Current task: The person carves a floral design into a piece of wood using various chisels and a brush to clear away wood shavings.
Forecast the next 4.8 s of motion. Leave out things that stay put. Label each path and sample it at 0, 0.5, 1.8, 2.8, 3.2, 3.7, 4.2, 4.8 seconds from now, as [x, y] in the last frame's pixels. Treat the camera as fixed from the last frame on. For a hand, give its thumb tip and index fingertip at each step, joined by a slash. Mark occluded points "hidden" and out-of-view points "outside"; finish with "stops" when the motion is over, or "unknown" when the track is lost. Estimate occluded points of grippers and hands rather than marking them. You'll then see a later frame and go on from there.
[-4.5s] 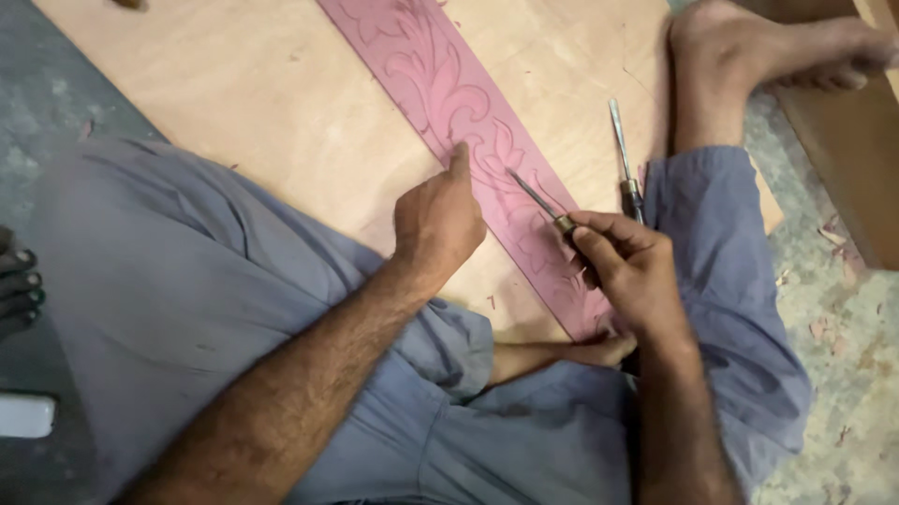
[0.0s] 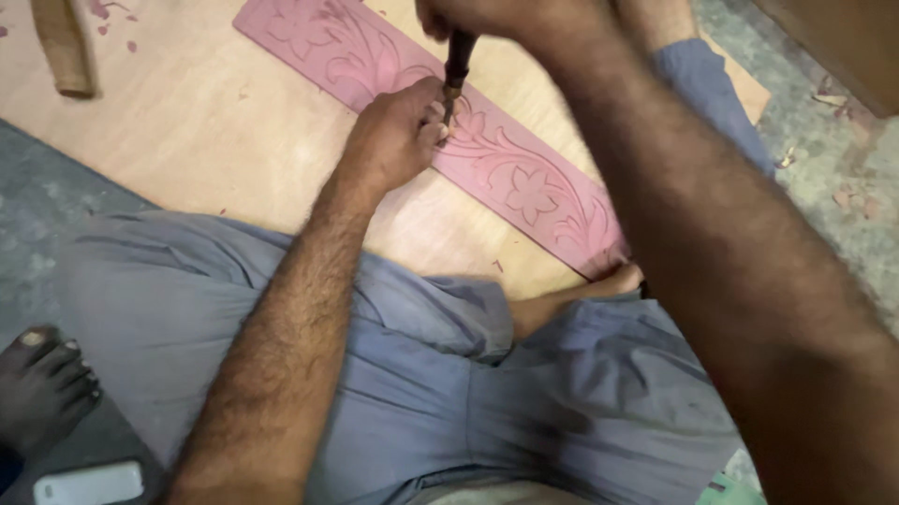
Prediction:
chisel with dark handle and brass ferrule: [454, 84] [485, 115] [549, 173] [465, 178] [464, 178] [462, 176] [468, 161] [464, 182]
left hand: [436, 124]/[447, 101] [423, 122]/[405, 40] [436, 185]/[422, 156] [433, 146]/[445, 164] [433, 148]/[444, 165] [432, 145]/[444, 160] [431, 138]/[447, 155] [436, 147]/[450, 161]
right hand: [423, 10]/[437, 26] [504, 132]/[495, 109] [562, 205]/[558, 174] [473, 194]/[469, 170] [468, 192]/[464, 169] [464, 188]/[460, 167] [470, 172]/[469, 152] [463, 196]/[462, 178]

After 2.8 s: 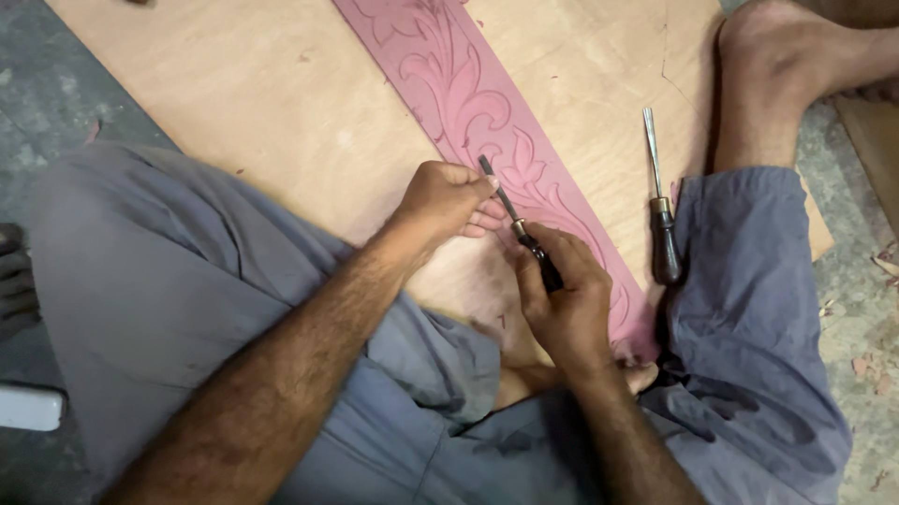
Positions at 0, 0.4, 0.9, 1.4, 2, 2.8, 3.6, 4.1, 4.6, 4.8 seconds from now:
chisel with dark handle and brass ferrule: [518, 226] [517, 225] [516, 223] [527, 209] [516, 229] [509, 227] [527, 220] [529, 216] [545, 184] [523, 216]
left hand: [493, 178]/[498, 197] [492, 179]/[496, 197] [493, 175]/[498, 191] [495, 169]/[502, 189] [497, 180]/[504, 195] [492, 176]/[500, 196] [505, 174]/[510, 188] [502, 173]/[509, 185] [506, 151]/[521, 193] [513, 171]/[515, 201]
right hand: [526, 251]/[530, 226] [522, 249]/[526, 224] [520, 244]/[523, 221] [531, 228]/[535, 207] [516, 252]/[520, 231] [510, 250]/[519, 228] [528, 243]/[532, 223] [528, 235]/[530, 213] [554, 210]/[560, 182] [530, 235]/[518, 209]

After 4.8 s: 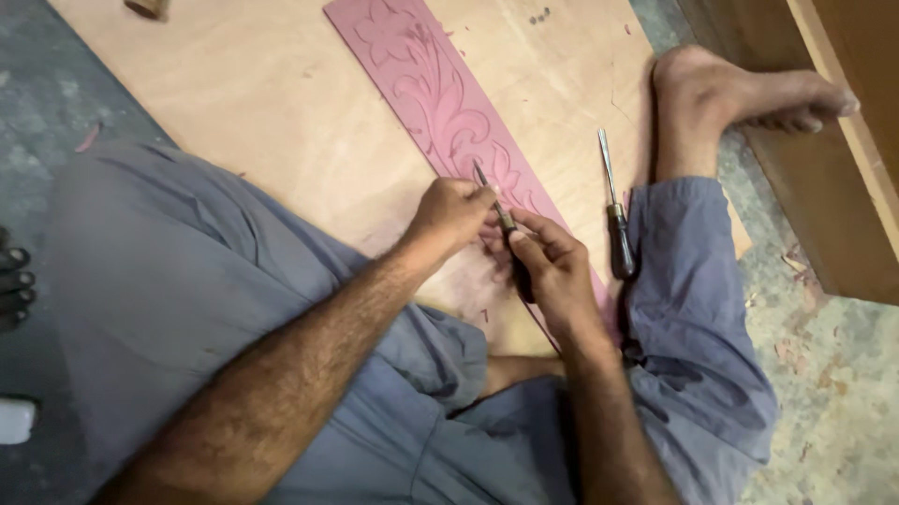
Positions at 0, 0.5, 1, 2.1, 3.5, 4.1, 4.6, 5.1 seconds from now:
chisel with dark handle and brass ferrule: [507, 224] [511, 226] [527, 225] [512, 227] [497, 215] [501, 223] [519, 208] [497, 226]
left hand: [497, 186]/[497, 213] [496, 196]/[498, 221] [502, 199]/[503, 225] [482, 185]/[465, 191] [485, 182]/[482, 205] [488, 185]/[485, 210] [495, 177]/[497, 204] [494, 183]/[484, 218]
right hand: [516, 237]/[504, 217] [523, 238]/[503, 226] [539, 237]/[524, 220] [515, 253]/[520, 229] [503, 231]/[505, 211] [509, 241]/[513, 217] [530, 223]/[525, 207] [506, 242]/[498, 211]

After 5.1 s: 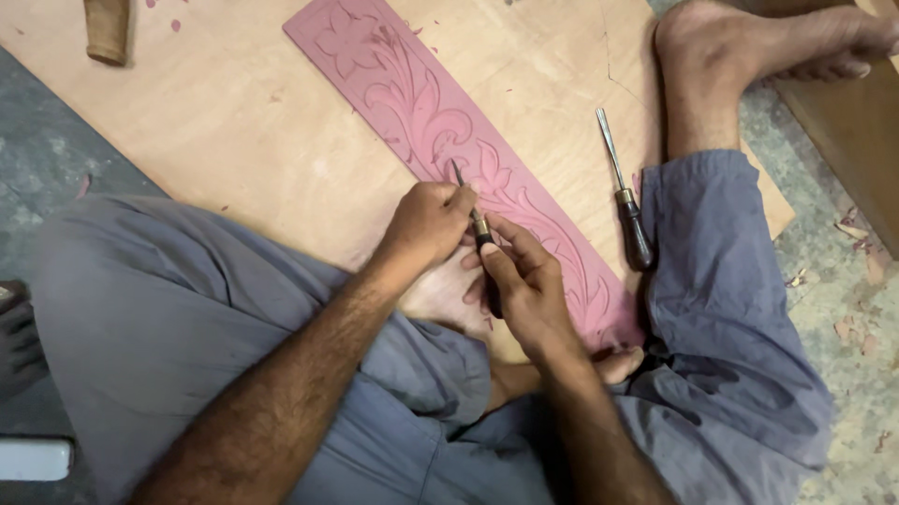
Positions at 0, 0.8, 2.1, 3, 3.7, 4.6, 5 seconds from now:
chisel with dark handle and brass ferrule: [482, 231] [491, 228] [491, 252] [474, 235] [479, 231] [483, 229] [489, 224]
left hand: [475, 187]/[471, 223] [476, 187]/[481, 218] [453, 193]/[446, 207] [465, 195]/[461, 220] [469, 190]/[468, 211] stops
right hand: [489, 250]/[481, 217] [499, 239]/[480, 216] [486, 281]/[496, 251] [475, 261]/[486, 232] [477, 255]/[492, 227] [485, 252]/[496, 226] [490, 245]/[496, 218]

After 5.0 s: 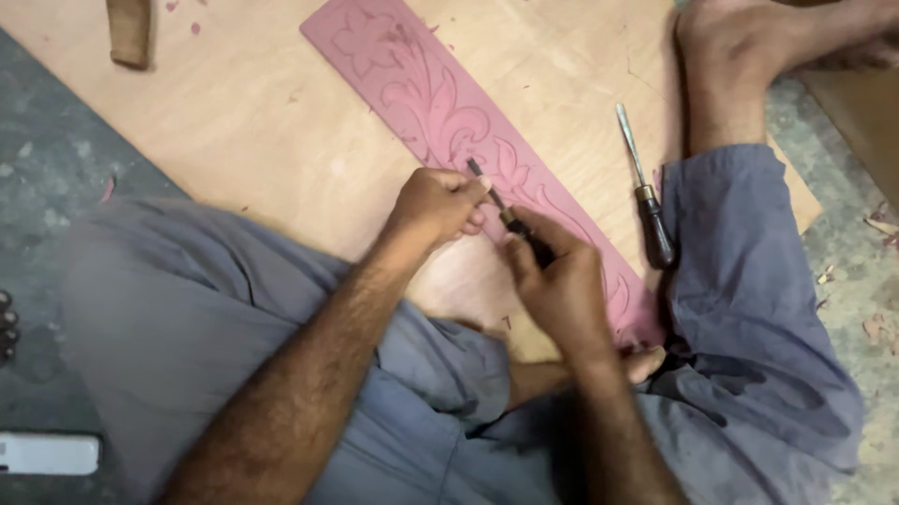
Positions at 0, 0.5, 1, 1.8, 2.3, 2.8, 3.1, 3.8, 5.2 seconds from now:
chisel with dark handle and brass ferrule: [507, 216] [490, 226] [509, 230] [532, 220] [496, 232] [498, 228] [497, 226] [492, 223] [502, 228]
left hand: [487, 180]/[486, 204] [480, 186]/[476, 210] [479, 190]/[464, 211] [475, 171]/[458, 162] [485, 182]/[479, 203] stops
right hand: [508, 238]/[514, 210] [499, 242]/[486, 219] [521, 241]/[502, 225] [535, 230]/[522, 222] [491, 247]/[496, 214] [495, 240]/[495, 208] [494, 237]/[493, 209] [490, 230]/[493, 201] [497, 244]/[497, 210]

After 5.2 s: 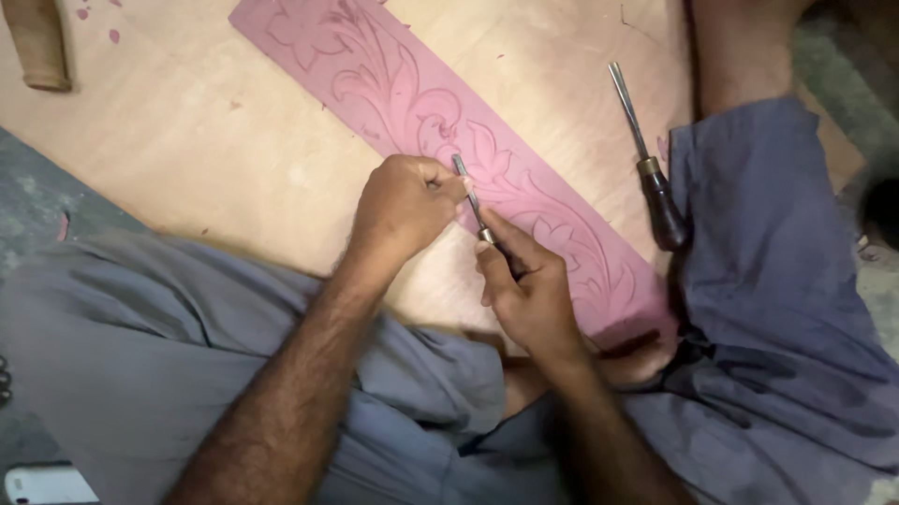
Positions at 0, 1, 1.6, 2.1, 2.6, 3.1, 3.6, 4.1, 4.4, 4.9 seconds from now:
chisel with dark handle and brass ferrule: [485, 233] [476, 227] [481, 230] [480, 219] [476, 224] [468, 225] [468, 223] [465, 220] [468, 219] [507, 200]
left hand: [466, 181]/[456, 199] [459, 181]/[455, 190] [461, 183]/[455, 197] [461, 174]/[457, 194] [457, 176]/[453, 197] [453, 172]/[453, 195] [454, 173]/[452, 200] [453, 174]/[449, 199] [454, 172]/[452, 195] [444, 177]/[443, 143]
right hand: [479, 251]/[478, 212] [472, 242]/[468, 204] [477, 246]/[474, 207] [480, 237]/[471, 200] [474, 236]/[472, 199] [459, 235]/[465, 198] [457, 235]/[460, 196] [456, 227]/[459, 191] [458, 231]/[460, 191] [497, 211]/[502, 165]

